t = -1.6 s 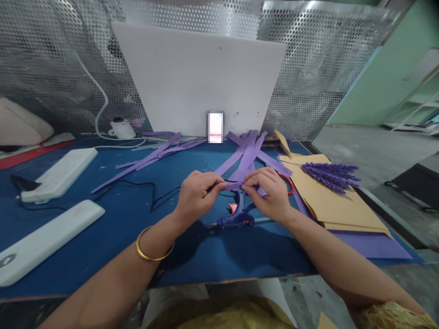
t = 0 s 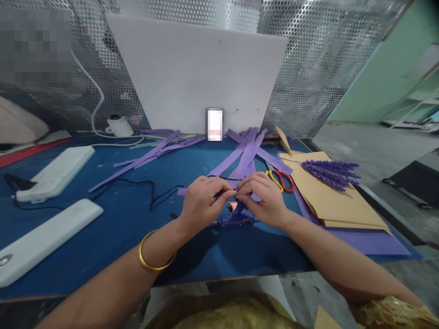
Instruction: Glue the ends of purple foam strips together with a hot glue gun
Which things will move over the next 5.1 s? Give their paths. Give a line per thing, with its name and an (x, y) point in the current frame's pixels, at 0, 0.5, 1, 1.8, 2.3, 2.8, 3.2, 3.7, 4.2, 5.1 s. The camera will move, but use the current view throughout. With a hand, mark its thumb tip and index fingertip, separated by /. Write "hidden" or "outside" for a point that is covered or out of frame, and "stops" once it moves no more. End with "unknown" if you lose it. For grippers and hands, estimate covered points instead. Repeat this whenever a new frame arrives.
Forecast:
purple foam strip: (233, 190) (237, 181) (242, 169) (237, 183) (234, 188) (236, 186) (241, 174) (242, 159) (209, 171) (205, 193)
left hand: (235, 190)/(231, 197) (221, 176)/(217, 183) (177, 147)/(177, 157) (230, 181)/(224, 184) (234, 190)/(231, 196) (231, 187)/(225, 192) (220, 180)/(212, 186) (216, 167)/(214, 173) (208, 160)/(204, 169) (199, 158)/(199, 160)
right hand: (239, 192)/(241, 198) (253, 176)/(255, 183) (257, 171)/(258, 178) (248, 180)/(249, 188) (241, 191)/(242, 198) (245, 184)/(246, 192) (255, 171)/(257, 178) (259, 167)/(263, 171) (232, 207)/(231, 199) (247, 190)/(230, 188)

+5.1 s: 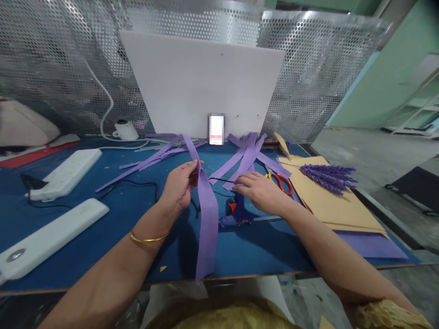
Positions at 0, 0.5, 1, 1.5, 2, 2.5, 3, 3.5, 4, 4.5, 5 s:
purple foam strip: (206, 194) (203, 193) (208, 194) (226, 206) (227, 206) (219, 200) (214, 198) (216, 199) (216, 200) (215, 198) (214, 197)
blue hot glue gun: (237, 215) (236, 218) (254, 174) (247, 181) (246, 184) (249, 188) (237, 198) stops
left hand: (201, 160)/(201, 163) (197, 158)/(197, 161) (197, 159)/(197, 163) (228, 179)/(224, 185) (232, 183)/(229, 189) (219, 171)/(218, 174) (215, 169)/(215, 171) (216, 169)/(215, 171) (217, 170)/(216, 172) (216, 169)/(214, 170) (214, 168)/(213, 169)
right hand: (246, 192)/(230, 189) (243, 210)/(231, 211) (243, 188)/(243, 184) (227, 198)/(237, 193) (230, 199)/(237, 196) (236, 195)/(240, 193) (231, 206)/(241, 206) stops

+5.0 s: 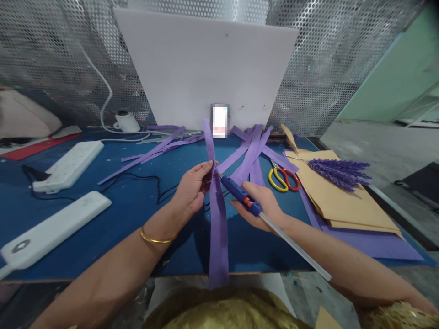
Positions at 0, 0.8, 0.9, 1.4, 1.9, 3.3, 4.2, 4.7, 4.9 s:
purple foam strip: (217, 192) (215, 191) (215, 191) (214, 189) (210, 187) (208, 184) (205, 180) (197, 174) (203, 175)
blue hot glue gun: (241, 196) (241, 196) (240, 196) (239, 197) (239, 198) (245, 183) (257, 155) (244, 206) (245, 208)
left hand: (217, 162)/(215, 163) (214, 160)/(213, 161) (214, 159)/(213, 161) (211, 158)/(210, 159) (209, 155)/(207, 158) (206, 153)/(204, 155) (196, 150)/(197, 150) (187, 144)/(187, 144) (193, 146)/(192, 147)
right hand: (232, 202)/(246, 202) (233, 203)/(245, 203) (233, 203)/(246, 203) (233, 204)/(245, 204) (231, 206)/(245, 205) (233, 189)/(242, 195) (251, 173)/(253, 157) (262, 198)/(241, 204) (254, 201)/(238, 207)

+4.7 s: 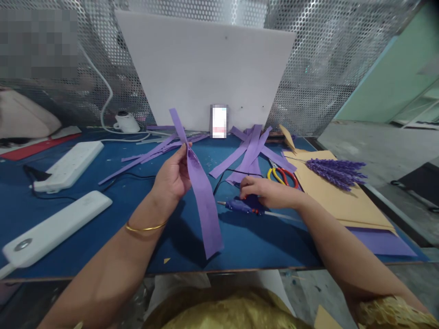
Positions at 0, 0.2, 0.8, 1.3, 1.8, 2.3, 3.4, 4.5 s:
purple foam strip: (197, 174) (204, 175) (217, 161) (229, 170) (235, 168) (237, 177) (238, 179) (237, 181)
left hand: (187, 144)/(187, 144) (193, 147)/(193, 147) (214, 159)/(206, 161) (229, 171)/(222, 168) (238, 180)/(230, 188) (232, 181)/(231, 177) (235, 185)/(237, 181) (233, 185)/(237, 185)
right hand: (261, 197)/(241, 203) (253, 200)/(237, 206) (246, 181)/(250, 164) (244, 177)/(251, 176) (254, 168)/(257, 174) (248, 176)/(251, 181) (246, 178)/(254, 183) (243, 183)/(249, 186)

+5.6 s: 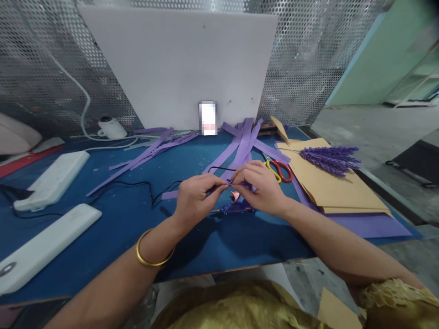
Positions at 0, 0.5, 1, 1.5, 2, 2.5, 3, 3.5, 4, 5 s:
purple foam strip: (228, 184) (229, 183) (226, 176) (228, 177) (227, 180) (227, 178) (227, 175) (228, 177) (229, 180) (228, 185)
left hand: (227, 185)/(229, 187) (225, 184)/(227, 189) (188, 157)/(192, 172) (220, 178)/(221, 182) (220, 175)/(220, 183) (217, 174)/(220, 182) (212, 169)/(219, 175) (219, 178)/(219, 181) (224, 180)/(223, 181) (228, 185)/(229, 186)
right hand: (233, 184)/(236, 189) (235, 181)/(237, 189) (246, 167)/(249, 175) (243, 172)/(245, 179) (241, 175)/(242, 183) (242, 172)/(244, 180) (245, 168)/(247, 176) (242, 171)/(244, 178) (240, 174)/(241, 182) (234, 183)/(235, 189)

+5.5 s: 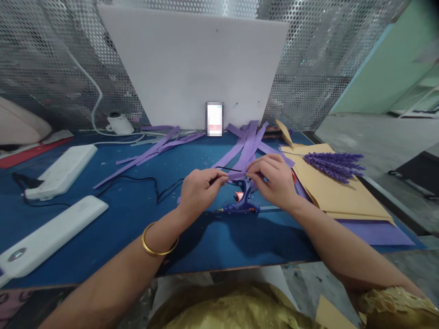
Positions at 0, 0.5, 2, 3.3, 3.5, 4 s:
purple foam strip: (235, 175) (235, 173) (237, 154) (196, 179) (202, 185) (197, 181)
blue hot glue gun: (243, 204) (243, 204) (243, 204) (243, 204) (243, 204) (236, 195)
left hand: (227, 178)/(229, 180) (223, 176)/(224, 180) (208, 158)/(204, 161) (195, 148)/(195, 155) (201, 152)/(199, 156) (194, 147)/(194, 152)
right hand: (248, 171)/(250, 179) (253, 166)/(254, 173) (273, 148)/(275, 153) (244, 202)/(236, 204) (249, 196)/(230, 196) (255, 197)/(238, 193)

